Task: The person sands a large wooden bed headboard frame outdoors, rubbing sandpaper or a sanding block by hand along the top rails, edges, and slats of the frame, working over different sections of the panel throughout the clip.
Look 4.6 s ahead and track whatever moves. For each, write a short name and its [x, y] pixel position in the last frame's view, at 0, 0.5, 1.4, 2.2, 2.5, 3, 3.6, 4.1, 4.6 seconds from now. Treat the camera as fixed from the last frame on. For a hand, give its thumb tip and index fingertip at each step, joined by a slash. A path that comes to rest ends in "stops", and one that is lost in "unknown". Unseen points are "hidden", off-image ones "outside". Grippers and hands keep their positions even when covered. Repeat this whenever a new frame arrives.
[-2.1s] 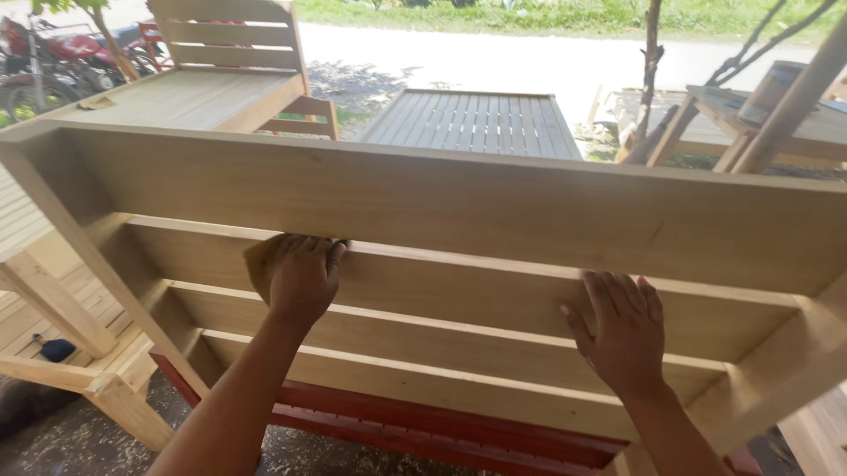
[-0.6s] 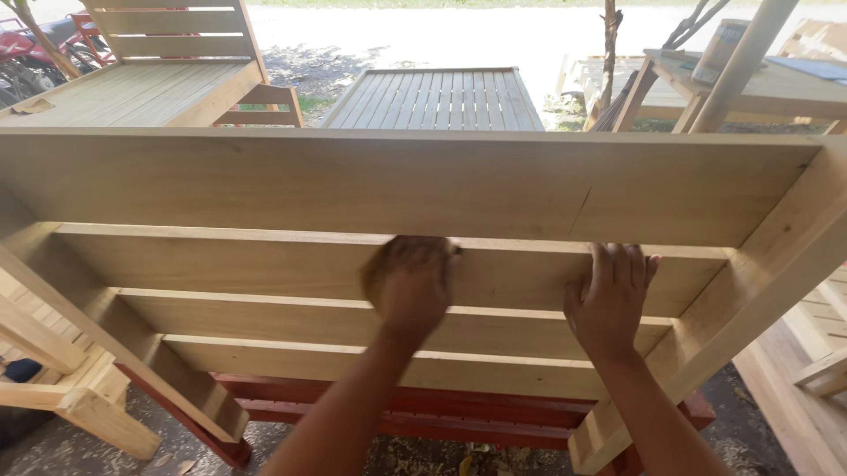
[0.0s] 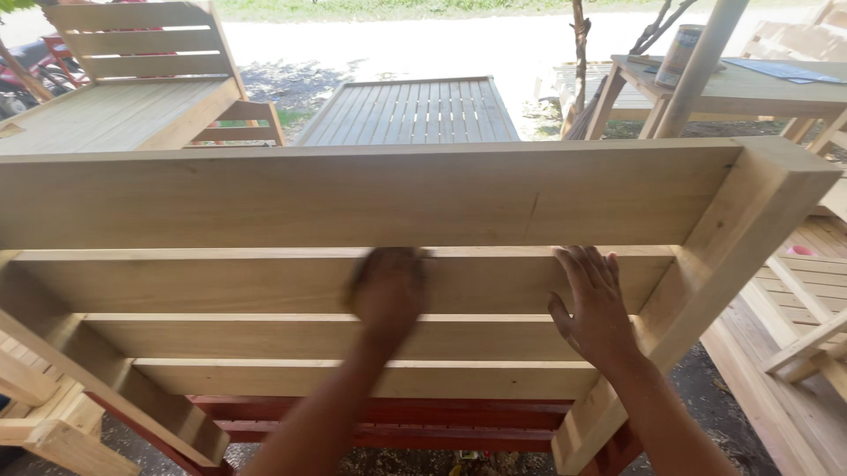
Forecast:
tan sandpaper sheet: [379, 275] [450, 276] [534, 275] [530, 263] [552, 269] [454, 277] [479, 280] [520, 290] [518, 297]
left hand: [418, 261]/[411, 258] [487, 277]/[500, 258] [581, 279]/[577, 253] [571, 270]/[577, 252] [596, 279]/[599, 262] [495, 284]/[498, 258] [494, 292]/[523, 268] [541, 313]/[570, 291] [535, 324]/[565, 306]
right hand: [552, 296]/[560, 251] [665, 304]/[654, 279] [647, 308]/[696, 251] [616, 329]/[651, 276] [615, 327]/[644, 280] [610, 333]/[626, 287] [623, 341]/[638, 295] [619, 354]/[647, 306] [607, 350]/[649, 306]

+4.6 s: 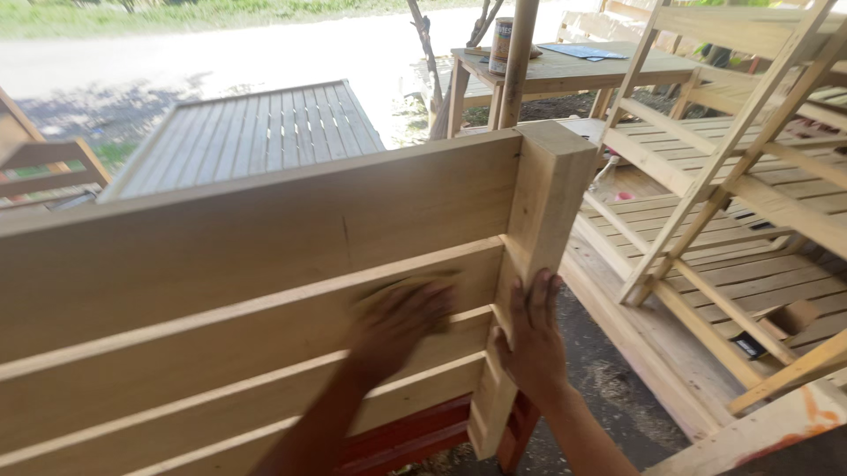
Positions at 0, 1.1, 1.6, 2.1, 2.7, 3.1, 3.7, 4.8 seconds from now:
tan sandpaper sheet: [405, 301] [334, 285] [322, 201] [423, 216] [419, 243] [414, 147] [433, 199] [420, 228]
left hand: [426, 324]/[449, 299] [367, 315]/[381, 275] [390, 212]/[389, 176] [476, 208]/[477, 180] [467, 252]/[471, 221] [466, 169]/[431, 141] [477, 203]/[466, 177] [462, 256]/[460, 229]
right hand: [497, 327]/[520, 278] [507, 326]/[510, 279] [498, 257]/[566, 210] [512, 181]/[564, 152] [502, 189]/[554, 159] [494, 191]/[548, 159] [492, 189]/[540, 155] [483, 242]/[512, 210]

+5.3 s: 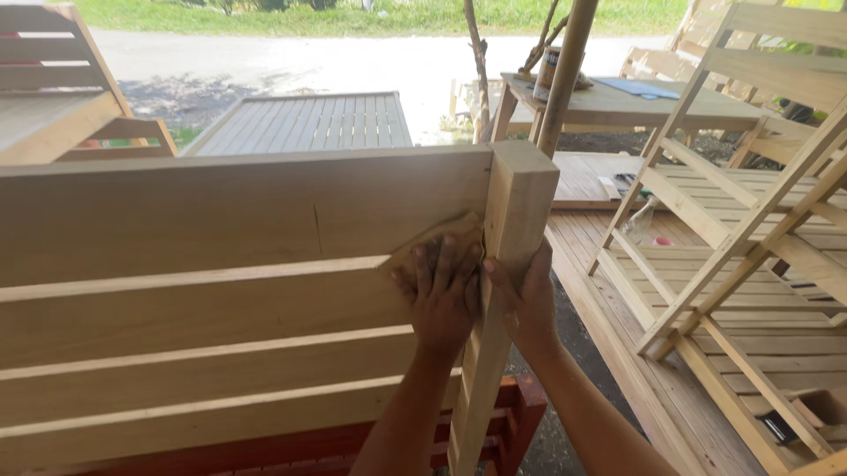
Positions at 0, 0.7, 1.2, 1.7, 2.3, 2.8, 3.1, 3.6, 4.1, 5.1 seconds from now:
tan sandpaper sheet: [434, 253] [440, 185] [429, 252] [429, 244] [479, 180] [367, 193] [296, 182] [348, 168] [172, 182] [289, 174]
left hand: [481, 253]/[479, 225] [472, 226]/[471, 198] [480, 253]/[474, 228] [473, 247]/[482, 219] [498, 220]/[508, 183] [435, 215]/[416, 181] [349, 208]/[351, 186] [391, 208]/[403, 184] [246, 223]/[246, 186] [327, 226]/[337, 201]
right hand: [490, 261]/[524, 231] [490, 259]/[523, 239] [490, 261]/[528, 242] [500, 257]/[534, 243] [468, 267]/[506, 217] [484, 225]/[506, 174] [485, 221]/[518, 171] [468, 227]/[496, 179] [457, 224]/[487, 177] [467, 225]/[515, 179]

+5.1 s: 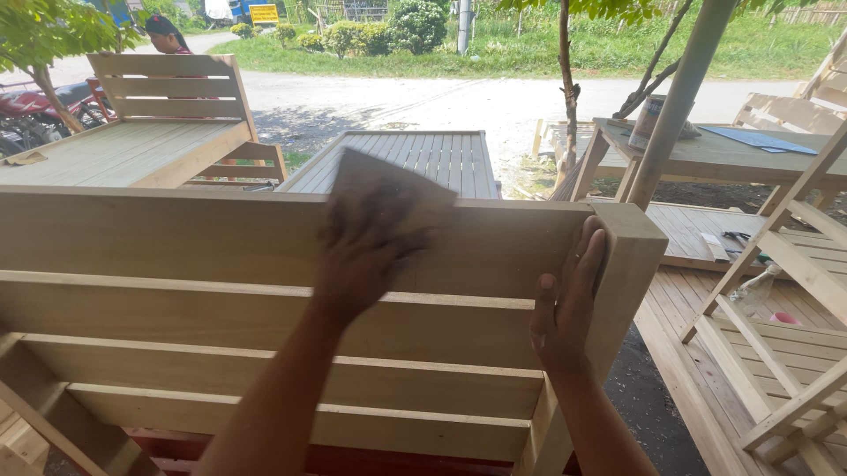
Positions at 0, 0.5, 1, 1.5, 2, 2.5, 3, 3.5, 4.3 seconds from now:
tan sandpaper sheet: [386, 205] [496, 249] [351, 262] [366, 260] [563, 253] [466, 275] [427, 274] [513, 280] [549, 278]
left hand: [412, 256]/[424, 233] [523, 289]/[544, 262] [397, 295]/[411, 276] [406, 296]/[421, 274] [575, 296]/[604, 271] [491, 328]/[520, 296] [461, 321]/[490, 293] [541, 322]/[565, 295] [591, 316]/[612, 286]
right hand: [550, 272]/[606, 231] [585, 279]/[636, 233] [599, 292]/[657, 258] [614, 304]/[657, 269] [627, 335]/[664, 290] [614, 339]/[641, 283] [608, 351]/[642, 299] [607, 353]/[655, 318] [586, 342]/[634, 307]

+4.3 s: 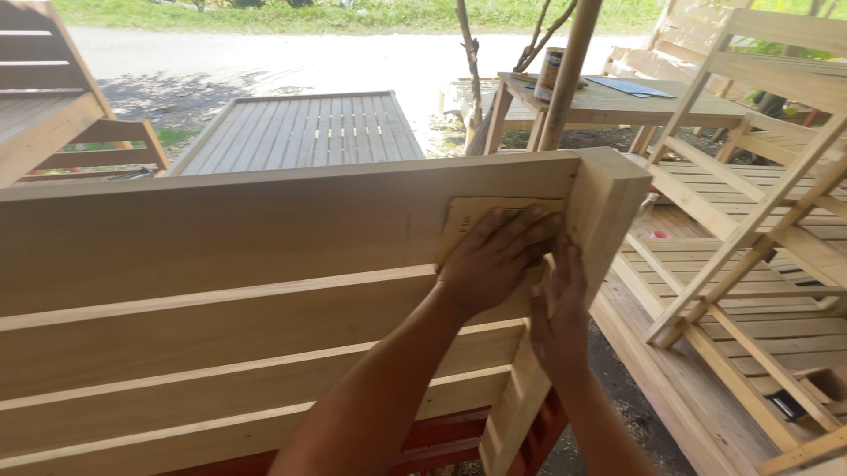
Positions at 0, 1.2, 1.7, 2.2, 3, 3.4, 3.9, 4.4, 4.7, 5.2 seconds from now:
tan sandpaper sheet: [498, 231] [211, 265] [417, 229] [388, 254] [364, 215] [275, 232] [60, 248] [330, 209] [177, 242] [159, 253]
left hand: [539, 261]/[554, 230] [271, 299]/[287, 269] [454, 264]/[470, 229] [429, 292]/[440, 262] [406, 245]/[425, 216] [353, 260]/[357, 228] [163, 236]/[150, 205] [389, 236]/[400, 203] [231, 214]/[188, 194] [222, 224]/[187, 202]
right hand: [538, 285]/[574, 246] [522, 175]/[520, 171] [508, 173]/[504, 160] [481, 184]/[480, 166] [481, 184]/[478, 165] [477, 185]/[468, 169] [470, 187]/[463, 172] [484, 190]/[467, 177] [468, 191]/[457, 176] [469, 188]/[450, 165]

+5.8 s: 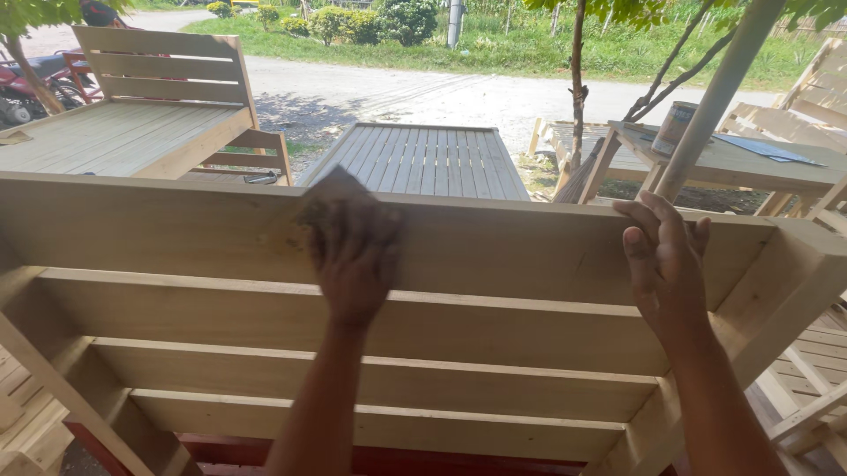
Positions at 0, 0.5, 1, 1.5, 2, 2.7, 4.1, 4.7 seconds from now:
tan sandpaper sheet: [331, 217] [305, 226] [201, 220] [214, 233] [192, 235] [136, 255] [330, 276] [255, 266]
left hand: [397, 242]/[395, 213] [365, 225]/[348, 196] [261, 216]/[235, 190] [256, 232]/[226, 207] [225, 237]/[188, 216] [175, 247]/[137, 242] [350, 272]/[316, 253] [288, 276]/[260, 255]
right hand: [630, 228]/[640, 198] [403, 203]/[404, 183] [363, 194]/[366, 192] [375, 197]/[377, 197] [372, 201]/[374, 198] [347, 198]/[351, 193] [407, 237]/[424, 191] [347, 225]/[360, 188]

